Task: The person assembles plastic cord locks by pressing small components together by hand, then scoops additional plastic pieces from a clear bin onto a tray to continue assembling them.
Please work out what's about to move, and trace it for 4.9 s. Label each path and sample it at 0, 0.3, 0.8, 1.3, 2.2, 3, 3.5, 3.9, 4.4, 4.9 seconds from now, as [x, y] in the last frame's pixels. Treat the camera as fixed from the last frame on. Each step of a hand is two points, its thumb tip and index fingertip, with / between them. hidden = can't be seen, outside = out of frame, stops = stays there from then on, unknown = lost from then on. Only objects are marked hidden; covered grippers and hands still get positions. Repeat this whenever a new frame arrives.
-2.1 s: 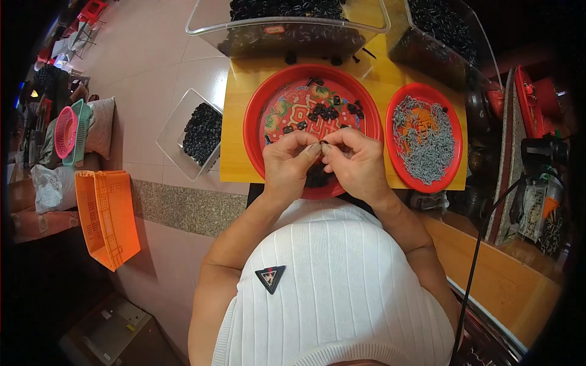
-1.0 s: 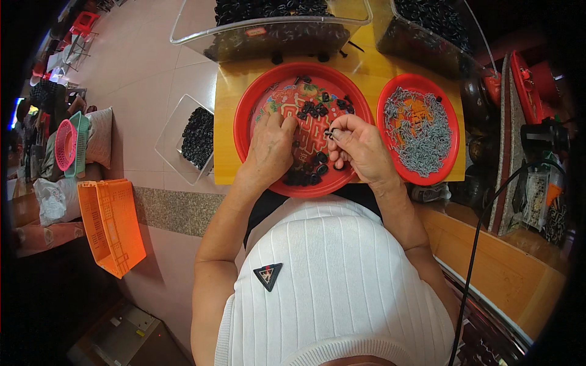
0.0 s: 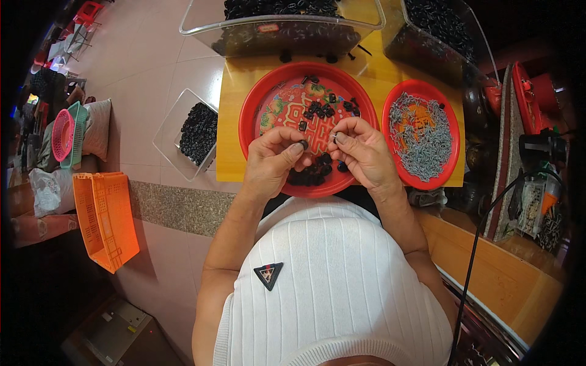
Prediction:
black plastic cord lock plunger: [335, 138] [333, 139] [319, 148] [324, 148] [320, 150] [320, 151] [320, 156] [320, 160] [316, 149] [363, 84]
black plastic cord lock housing: [303, 145] [304, 143] [314, 147] [302, 148] [305, 149] [314, 153] [314, 156] [318, 160] [314, 149] [363, 84]
left hand: [300, 146]/[303, 135] [300, 145]/[303, 134] [308, 151]/[311, 141] [303, 150]/[302, 141] [306, 157]/[307, 139] [316, 162]/[317, 144] [315, 163]/[318, 145] [317, 165]/[323, 149] [311, 156]/[314, 136] [301, 158]/[298, 134]
right hand: [341, 136]/[337, 128] [340, 136]/[336, 128] [328, 146]/[323, 140] [332, 144]/[327, 139] [323, 150]/[324, 145] [321, 151]/[322, 147] [325, 154]/[321, 149] [325, 158]/[320, 156] [333, 141]/[324, 146] [374, 90]/[369, 91]

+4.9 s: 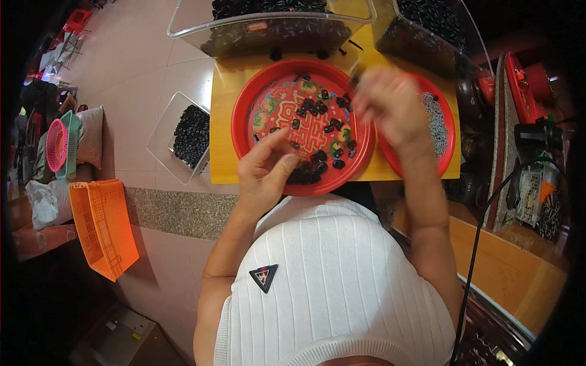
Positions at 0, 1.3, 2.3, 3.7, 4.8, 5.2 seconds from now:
black plastic cord lock plunger: hidden [327, 132] [328, 129] [306, 149] [308, 149] [310, 146]
left hand: [295, 157]/[291, 133] [254, 138]/[251, 124] [259, 115]/[262, 107] [298, 142]/[301, 143] stops
right hand: [367, 85]/[361, 86] [336, 131]/[333, 126] [336, 133]/[337, 127] [312, 150]/[312, 142] stops

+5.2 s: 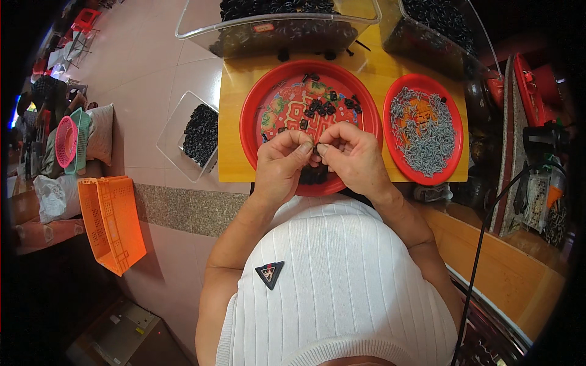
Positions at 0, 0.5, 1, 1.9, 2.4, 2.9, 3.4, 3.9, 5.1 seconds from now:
black plastic cord lock plunger: [316, 146] [317, 144] [324, 145] [327, 145] [326, 142] [342, 132] [357, 131] [355, 131] [324, 137]
black plastic cord lock housing: hidden hidden hidden hidden hidden hidden hidden [321, 144] [301, 140]
left hand: [308, 144]/[311, 144] [310, 146]/[313, 141] [315, 146]/[318, 138] [318, 146]/[320, 143] [317, 143]/[322, 141] [311, 143]/[313, 134] [325, 159]/[330, 147] [315, 146]/[317, 137] [298, 148]/[296, 131]
right hand: [321, 147]/[321, 146] [323, 145]/[323, 143] [328, 143]/[328, 138] [331, 143]/[332, 143] [330, 142]/[331, 141] [345, 134]/[344, 133] [361, 132]/[360, 130] [360, 131]/[358, 129] [329, 135]/[327, 135]

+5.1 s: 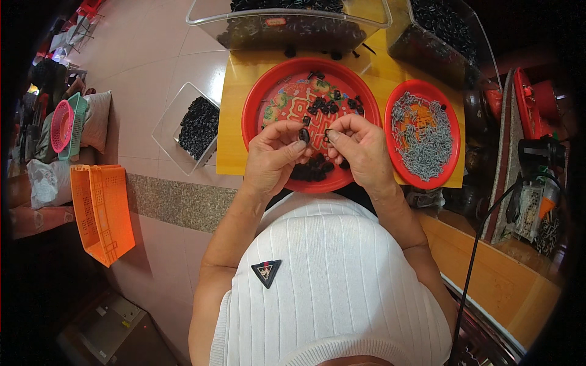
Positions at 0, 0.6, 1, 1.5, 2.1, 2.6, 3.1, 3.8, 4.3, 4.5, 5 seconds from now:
black plastic cord lock plunger: [327, 135] [324, 140] [320, 142] [318, 146] [318, 141] [311, 137] [314, 141] [315, 137] [316, 139] [316, 142] hidden
black plastic cord lock housing: [304, 135] [309, 140] [313, 142] [313, 145] [315, 140] [311, 137] [312, 141] [313, 136] [314, 139] [315, 142] hidden
left hand: [301, 143]/[299, 126] [307, 149]/[308, 130] [313, 151]/[312, 132] [309, 149]/[311, 134] [313, 146]/[315, 131] [307, 145]/[308, 127] [310, 147]/[308, 127] [310, 145]/[311, 125] [312, 148]/[312, 128] [315, 152]/[314, 131] [245, 134]/[236, 121]
right hand: [332, 133]/[330, 133] [327, 138]/[326, 138] [324, 140]/[324, 139] [324, 144]/[320, 141] [320, 142]/[321, 141] [330, 130]/[320, 134] [325, 138]/[319, 139] [332, 127]/[322, 135] [326, 136]/[322, 140] [321, 142]/[320, 142] [453, 42]/[446, 42]

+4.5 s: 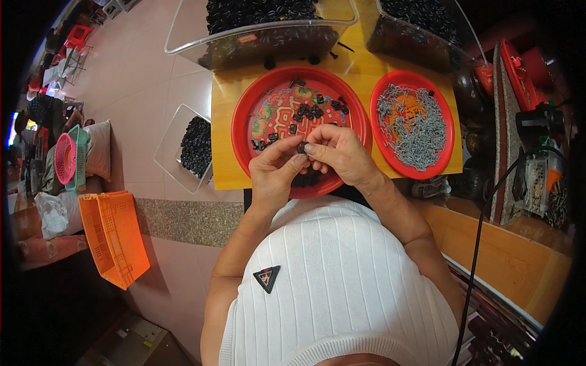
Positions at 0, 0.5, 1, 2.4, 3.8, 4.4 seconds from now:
left hand: [304, 158]/[300, 138] [235, 149]/[226, 138] [235, 146]/[224, 138] [257, 118]/[261, 109] [282, 128]/[287, 113] [273, 127]/[280, 114]
right hand: [308, 147]/[308, 148] [425, 25]/[419, 27] [347, 155]/[347, 141] [331, 133]/[329, 132] [290, 124]/[294, 125] [285, 123]/[283, 127]

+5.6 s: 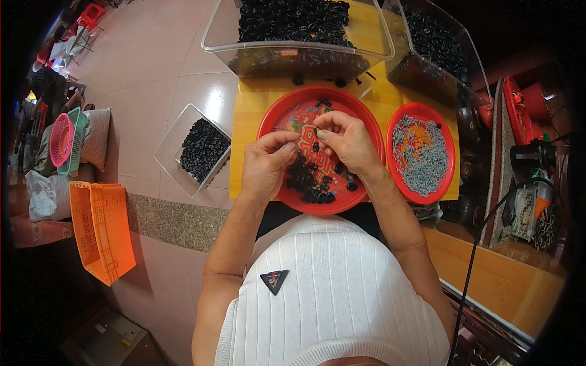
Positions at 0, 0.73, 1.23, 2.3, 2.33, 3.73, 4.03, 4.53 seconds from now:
black plastic cord lock plunger: [317, 131] [334, 160] [331, 170] [332, 164] [332, 164] [360, 152] [367, 156] [365, 158]
small metal spring: [298, 142] [319, 163] [325, 168] [325, 164] [325, 164] hidden hidden hidden
left hand: [292, 145]/[295, 135] [313, 161]/[315, 162] [317, 165]/[320, 164] [318, 161]/[320, 159] [318, 161]/[320, 159] [312, 153]/[312, 142] [335, 173]/[338, 162] [331, 171]/[333, 162]
right hand: [320, 130]/[315, 126] [339, 159]/[335, 154] [336, 166]/[337, 166] [333, 166]/[332, 161] [333, 166]/[332, 161] [363, 153]/[361, 149] [370, 157]/[368, 154] [366, 160]/[366, 156]

